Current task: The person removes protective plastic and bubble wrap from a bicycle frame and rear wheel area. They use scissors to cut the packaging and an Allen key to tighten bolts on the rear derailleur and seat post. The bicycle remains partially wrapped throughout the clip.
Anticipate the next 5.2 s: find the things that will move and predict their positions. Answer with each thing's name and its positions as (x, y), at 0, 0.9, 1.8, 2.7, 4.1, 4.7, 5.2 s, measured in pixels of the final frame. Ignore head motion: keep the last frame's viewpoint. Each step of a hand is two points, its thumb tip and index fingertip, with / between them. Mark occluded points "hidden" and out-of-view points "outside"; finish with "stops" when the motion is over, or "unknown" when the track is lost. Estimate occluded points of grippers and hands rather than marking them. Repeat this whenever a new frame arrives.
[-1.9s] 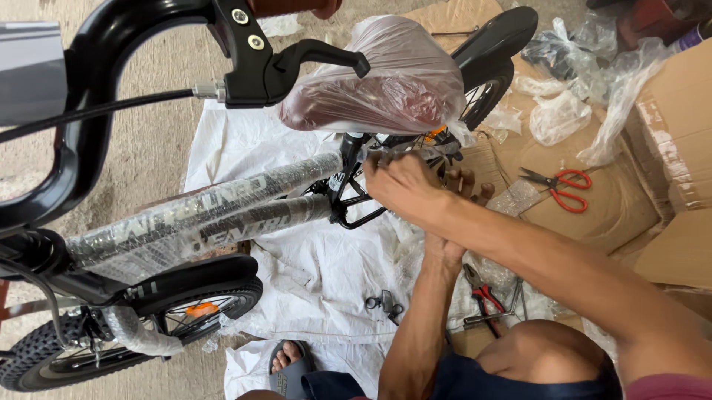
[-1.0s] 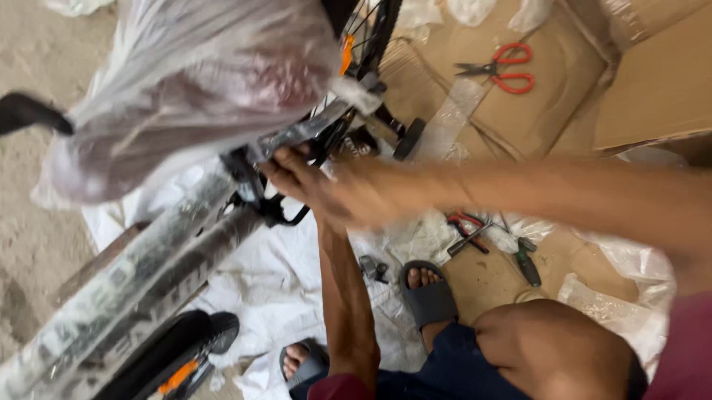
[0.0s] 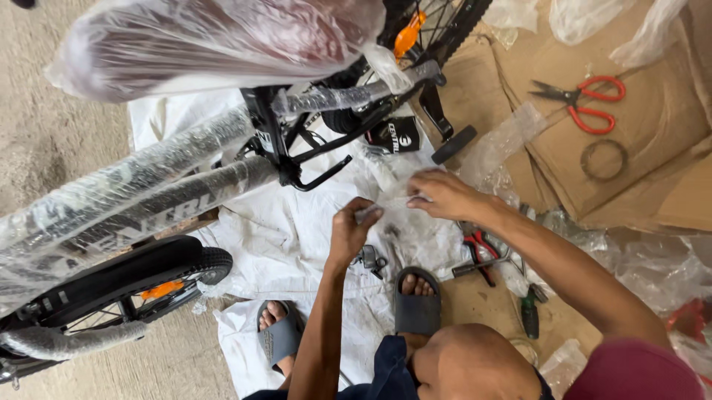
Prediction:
strip of bubble wrap: (462, 172) (376, 122) hidden (388, 141) (379, 131) (392, 127) (388, 128)
left hand: (379, 212)/(376, 207) (333, 184)/(337, 173) (395, 170)/(398, 159) (365, 140)/(364, 146) (328, 174)/(326, 144) (334, 174)/(325, 148) (334, 173)/(332, 143)
right hand: (410, 208)/(413, 194) (415, 137)/(406, 118) unknown

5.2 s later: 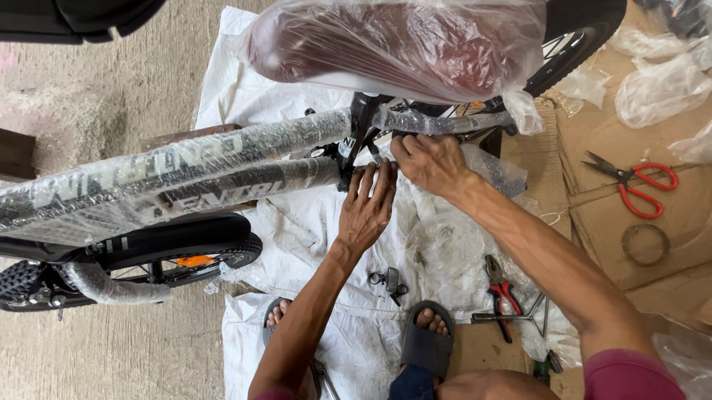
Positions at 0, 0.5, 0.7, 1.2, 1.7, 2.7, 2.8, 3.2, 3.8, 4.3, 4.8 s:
strip of bubble wrap: (476, 167) (484, 169) (488, 169) (482, 175) (422, 167) (428, 161) (420, 163) (419, 159) (415, 159) (416, 153) (425, 150)
left hand: (384, 194)/(390, 165) (388, 168)/(389, 161) (386, 166)/(386, 162) (380, 171)/(383, 162) (372, 174)/(379, 162) (386, 163)/(387, 153) (387, 163)/(388, 154) (389, 160)/(389, 153) (406, 171)/(403, 155) (408, 170)/(413, 158) (408, 175)/(417, 160)
right hand: (405, 148)/(401, 140) (411, 156)/(406, 146) (418, 170)/(413, 162) (410, 192)/(402, 172) (428, 169)/(425, 162) (436, 158)/(447, 150) (423, 157)/(435, 145) (424, 165)/(420, 158) (426, 164)/(428, 159) (438, 163)/(428, 158) (454, 165)/(441, 158)

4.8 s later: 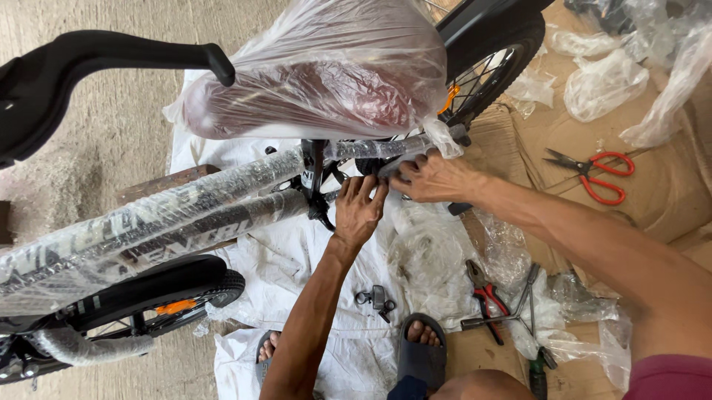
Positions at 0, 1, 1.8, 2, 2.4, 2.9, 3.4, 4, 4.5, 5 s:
red-handled scissors: (586, 169) (586, 169) (586, 169) (588, 173) (566, 147) (471, 160) (448, 179) (576, 153) (606, 165) (606, 165)
strip of bubble wrap: (392, 169) (428, 166) (426, 187) (429, 189) (430, 189) (411, 183) (397, 181) (394, 179) (385, 179) (385, 180)
left hand: (377, 195)/(383, 180) (374, 190)/(382, 176) (405, 185)/(404, 181) (407, 184)/(405, 182) (418, 183)/(410, 183) (436, 187)/(403, 194) (439, 193)/(408, 180) (409, 191)/(407, 178) (403, 180)/(404, 176) (398, 178)/(399, 170)
right hand: (422, 179)/(408, 174) (428, 185)/(424, 165) (584, 173)/(581, 170) (595, 164)/(599, 147) (571, 168)/(587, 148) (483, 189)/(490, 143) (460, 204)/(453, 148) (534, 182)/(533, 160) (423, 170)/(428, 159) (421, 171)/(405, 161)

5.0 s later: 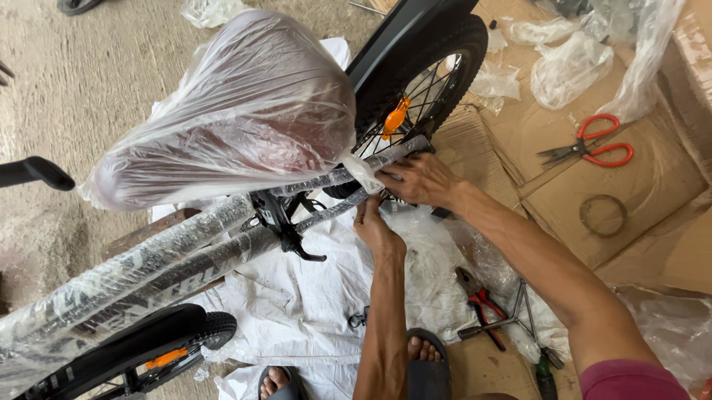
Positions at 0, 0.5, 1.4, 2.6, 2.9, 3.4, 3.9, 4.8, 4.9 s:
thin roll of clear tape: (603, 214) (603, 214) (603, 214) (603, 214) (612, 217) (404, 208) (422, 181) (388, 222) (388, 222)
left hand: (374, 193)/(373, 184) (359, 187)/(370, 186) (358, 195)/(368, 195) (358, 191)/(354, 185) (360, 197)/(353, 185) (359, 194)/(360, 187) (366, 201)/(366, 194) (375, 194)/(374, 187) (375, 195)/(374, 188)
right hand: (396, 182)/(378, 175) (393, 185)/(375, 173) (383, 192)/(380, 195) (423, 216)/(422, 197) (580, 216)/(598, 207) (416, 216)/(410, 203) (445, 192)/(436, 179) (453, 220)/(429, 233) (452, 225)/(434, 229)

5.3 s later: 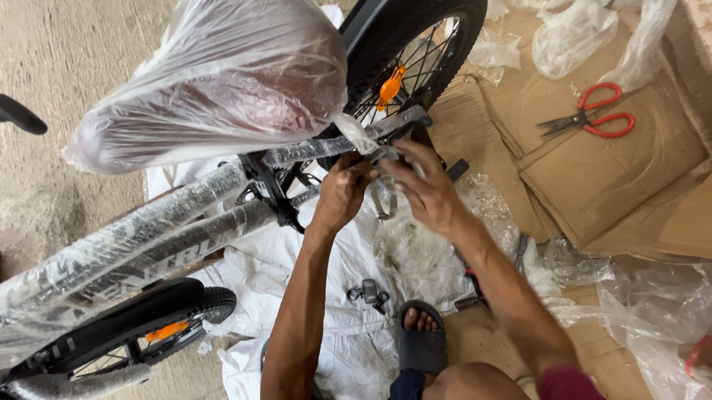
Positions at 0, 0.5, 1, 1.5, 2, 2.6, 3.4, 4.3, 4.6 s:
thin roll of clear tape: (384, 198) (419, 196) (382, 188) (382, 174) (376, 164) (371, 163) (375, 158) (404, 120) (381, 150)
strip of bubble wrap: (354, 171) (355, 168) (350, 173) (348, 177) (341, 180) stops
left hand: (372, 171)/(370, 164) (360, 172)/(339, 149) (364, 164)/(358, 169) (366, 165)/(365, 168) (362, 162)/(360, 160) (357, 161)/(353, 160) (362, 167)/(353, 156) (364, 157)/(354, 153) (365, 158)/(359, 154)
right hand: (393, 182)/(384, 168) (413, 210)/(414, 203) (381, 193)/(370, 190) (379, 177)/(376, 169) (374, 161)/(367, 158) (375, 150)/(359, 151) (368, 163)/(378, 148) (386, 139)/(397, 121) (365, 157)/(383, 126)

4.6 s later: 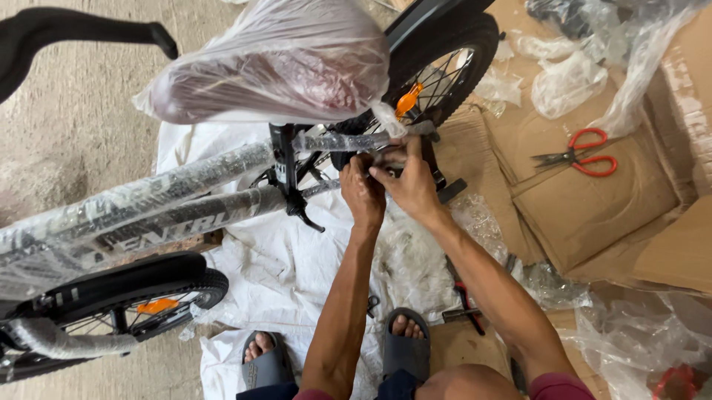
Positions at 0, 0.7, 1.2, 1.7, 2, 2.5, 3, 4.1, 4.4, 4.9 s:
thin roll of clear tape: (392, 159) (425, 211) (388, 174) (385, 173) (382, 171) (390, 175) (383, 166) (381, 195) (378, 213) (371, 243)
strip of bubble wrap: (345, 181) (343, 181) (339, 186) (337, 190) (327, 191) (331, 188) (340, 178) (337, 186) (333, 189) (338, 185)
left hand: (373, 166)/(369, 162) (373, 167)/(372, 161) (375, 176)/(370, 161) (372, 171)/(366, 173) (362, 170)/(366, 172) (371, 177)/(377, 164) (351, 181)/(349, 171) (367, 194)/(368, 174) (373, 183)/(373, 167) (339, 209)/(342, 190)
right hand: (375, 164)/(396, 137) (414, 201)/(416, 192) (386, 170)/(375, 165) (398, 160)/(367, 158) (403, 154)/(373, 168) (379, 185)/(394, 169) (367, 169)/(380, 147) (374, 175)/(372, 177) (378, 178)/(374, 179) (365, 242)/(359, 237)

